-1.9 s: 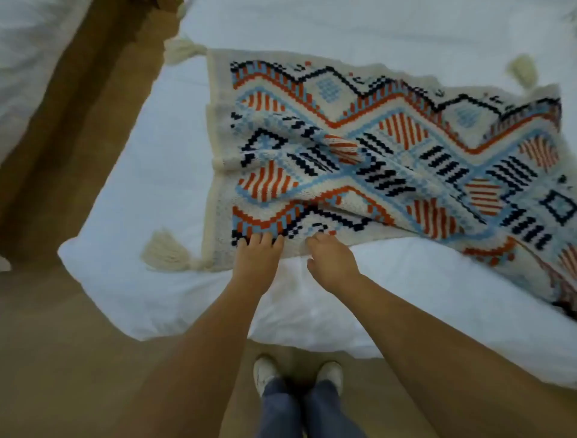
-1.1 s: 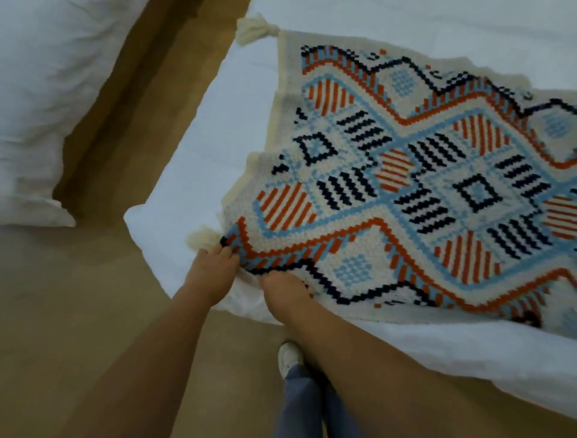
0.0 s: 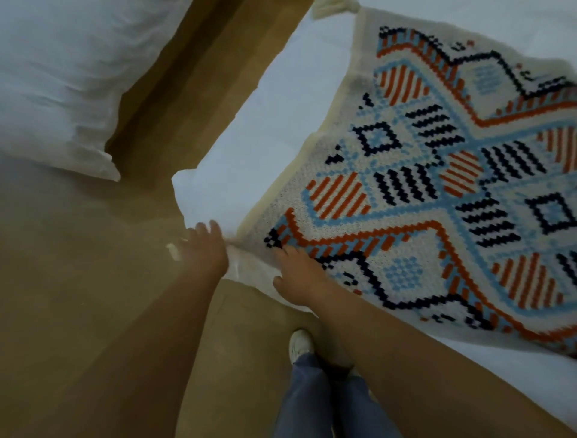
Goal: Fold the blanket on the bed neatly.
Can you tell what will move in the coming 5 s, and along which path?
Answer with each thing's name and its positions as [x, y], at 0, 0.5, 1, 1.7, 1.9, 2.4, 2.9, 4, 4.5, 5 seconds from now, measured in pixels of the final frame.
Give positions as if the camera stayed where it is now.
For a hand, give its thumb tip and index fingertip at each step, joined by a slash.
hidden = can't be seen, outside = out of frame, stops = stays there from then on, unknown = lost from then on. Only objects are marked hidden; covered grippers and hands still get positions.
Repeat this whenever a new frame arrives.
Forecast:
patterned knit blanket with tassels: [469, 190] [575, 221] outside outside outside outside outside outside outside [522, 203]
left hand: [213, 247]/[209, 221] [431, 277]/[439, 255] outside [570, 358]/[562, 341] [566, 396]/[564, 377] outside outside outside [572, 258]/[568, 269] [423, 230]/[433, 238]
right hand: [277, 272]/[276, 247] [455, 299]/[453, 289] outside outside outside outside outside outside outside/[563, 297] [419, 249]/[413, 245]

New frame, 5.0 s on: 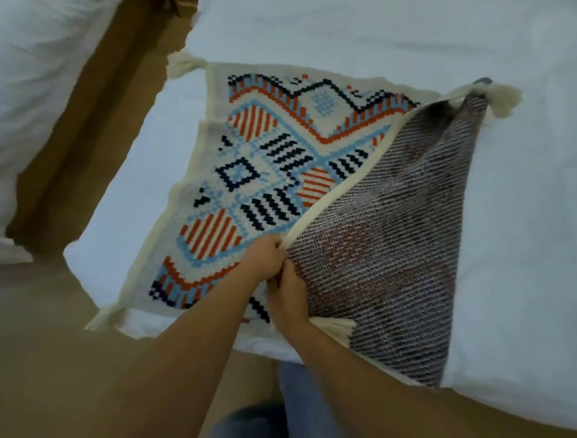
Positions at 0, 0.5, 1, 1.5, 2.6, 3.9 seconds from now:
patterned knit blanket with tassels: [320, 212] [230, 209] [216, 219] [208, 211] [199, 126] [258, 69]
left hand: [281, 248]/[281, 255] [173, 250]/[170, 258] [147, 245]/[151, 250] [161, 235]/[157, 236] [132, 107]/[146, 113] [224, 43]/[231, 52]
right hand: [268, 269]/[268, 266] [153, 274]/[162, 270] [135, 296]/[156, 294] [125, 281]/[123, 290] [149, 129]/[142, 135] [222, 65]/[223, 69]

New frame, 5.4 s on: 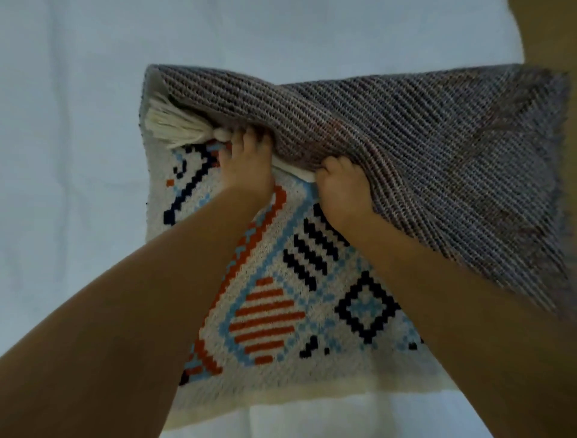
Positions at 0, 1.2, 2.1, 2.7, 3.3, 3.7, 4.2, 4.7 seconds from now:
patterned knit blanket with tassels: [361, 208] [309, 315] [296, 309] [347, 262] [400, 215] [429, 205] [374, 207] [301, 258]
left hand: [267, 166]/[263, 124] [143, 437]/[157, 404] outside/[111, 419] [290, 387]/[286, 370] outside/[559, 238] outside/[567, 194] [495, 182]/[503, 200] [262, 193]/[262, 214]
right hand: [329, 181]/[321, 180] [234, 414]/[226, 404] [249, 414]/[241, 396] [402, 386]/[402, 378] [573, 291]/outside [568, 276]/[565, 274] [535, 300]/[541, 311] [256, 352]/[272, 350]

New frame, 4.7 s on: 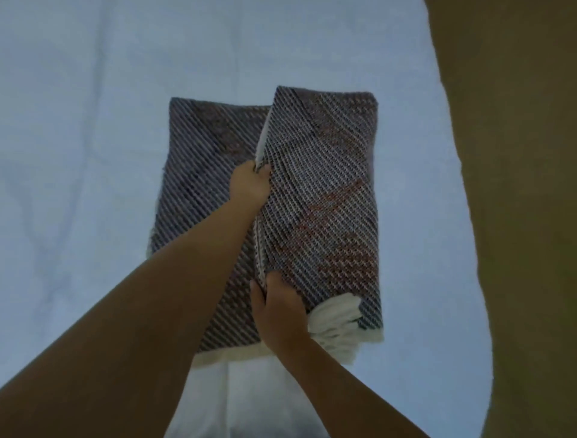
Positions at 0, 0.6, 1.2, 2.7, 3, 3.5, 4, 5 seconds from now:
patterned knit blanket with tassels: [288, 221] [249, 219] [251, 219] [245, 213] stops
left hand: [266, 165]/[266, 177] [146, 203]/[148, 219] [156, 208]/[144, 221] [189, 98]/[177, 97] [231, 115]/[227, 90] [214, 131]/[199, 110] [222, 197]/[206, 173] [176, 294]/[164, 271]
right hand: [251, 277]/[261, 283] [138, 326]/[145, 322] [107, 344]/[143, 323] [233, 101]/[252, 111] [231, 125]/[233, 107] [297, 133]/[310, 113] [251, 196]/[257, 171] [279, 274]/[305, 250]

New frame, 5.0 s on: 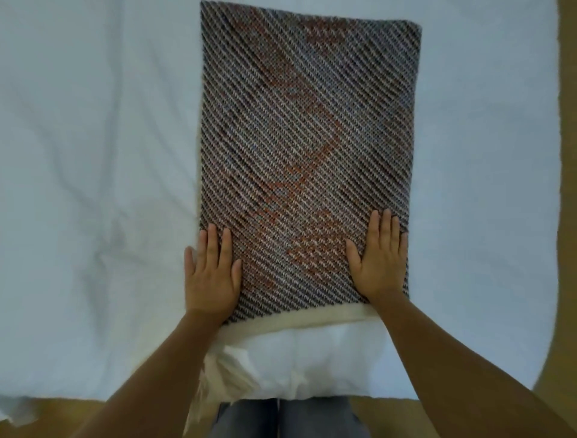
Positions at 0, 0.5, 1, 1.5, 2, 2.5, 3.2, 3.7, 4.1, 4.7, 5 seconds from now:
patterned knit blanket with tassels: [307, 163] [307, 163] [307, 163] [306, 181] [311, 223] [312, 241] stops
left hand: [238, 259]/[220, 232] [278, 131]/[266, 94] [292, 79]/[279, 7] [272, 45]/[256, 26] [225, 139]/[215, 128] [238, 329]/[243, 289] [313, 227]/[301, 187] [280, 204]/[240, 165] [269, 190]/[234, 154] [256, 291]/[217, 261] [256, 274]/[200, 248]
right hand: [351, 240]/[376, 213] [368, 145]/[383, 112] [363, 76]/[370, 8] [385, 59]/[406, 55] [431, 161]/[457, 146] [419, 301]/[410, 285] [317, 229]/[326, 188] [341, 209]/[352, 175] [362, 195]/[381, 166] [341, 283]/[349, 248] [352, 264]/[366, 236]

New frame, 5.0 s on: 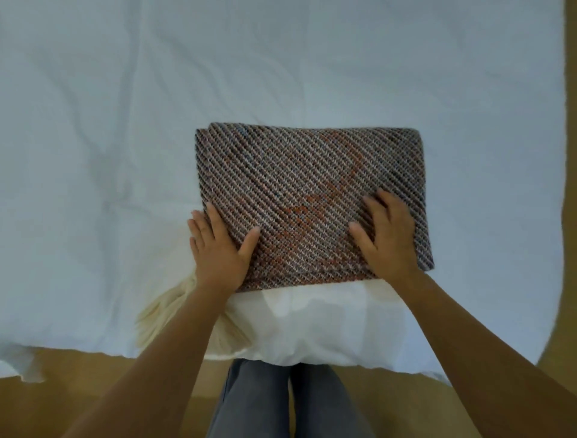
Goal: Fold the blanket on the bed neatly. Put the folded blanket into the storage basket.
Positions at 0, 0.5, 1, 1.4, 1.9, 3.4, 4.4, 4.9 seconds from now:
patterned knit blanket with tassels: [314, 206] [316, 209] [492, 359] outside outside outside outside hidden
left hand: [258, 226]/[205, 203] [268, 170]/[238, 182] [512, 312]/[452, 283] outside outside outside unknown
right hand: [351, 220]/[366, 197] [386, 195]/[391, 197] outside outside outside outside unknown

